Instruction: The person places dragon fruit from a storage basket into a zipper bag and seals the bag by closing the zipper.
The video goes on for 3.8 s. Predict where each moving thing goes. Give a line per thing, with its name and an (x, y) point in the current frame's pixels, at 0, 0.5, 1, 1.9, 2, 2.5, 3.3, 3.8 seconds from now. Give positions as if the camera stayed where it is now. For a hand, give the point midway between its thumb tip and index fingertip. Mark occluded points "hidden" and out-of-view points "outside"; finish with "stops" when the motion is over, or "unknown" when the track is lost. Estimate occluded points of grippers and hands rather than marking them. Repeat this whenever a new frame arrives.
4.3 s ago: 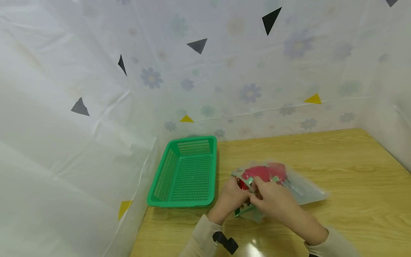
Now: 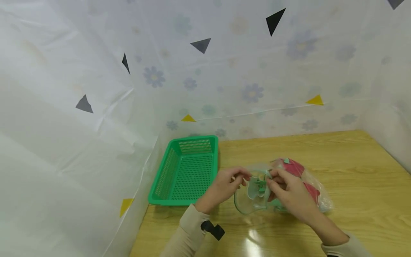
clear zipper bag with green print: (284, 187) (282, 187) (284, 188) (287, 187) (288, 187) (287, 185) (291, 179) hidden
left hand: (251, 176) (234, 173) (243, 182) (248, 174) (249, 173) (249, 171) (247, 165) unknown
right hand: (267, 181) (269, 181) (272, 182) (283, 209) (284, 209) (292, 204) (326, 176) unknown

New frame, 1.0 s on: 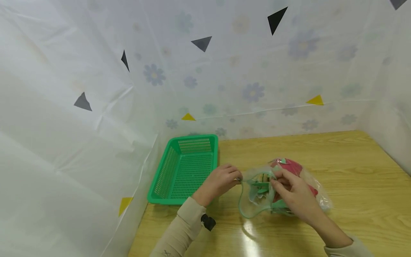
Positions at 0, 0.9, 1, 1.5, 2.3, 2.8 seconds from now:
clear zipper bag with green print: (284, 188) (288, 187) (288, 187) (287, 185) (292, 179) hidden
left hand: (243, 181) (249, 173) (249, 173) (249, 171) (247, 165) unknown
right hand: (272, 182) (283, 209) (284, 210) (292, 204) (327, 176) unknown

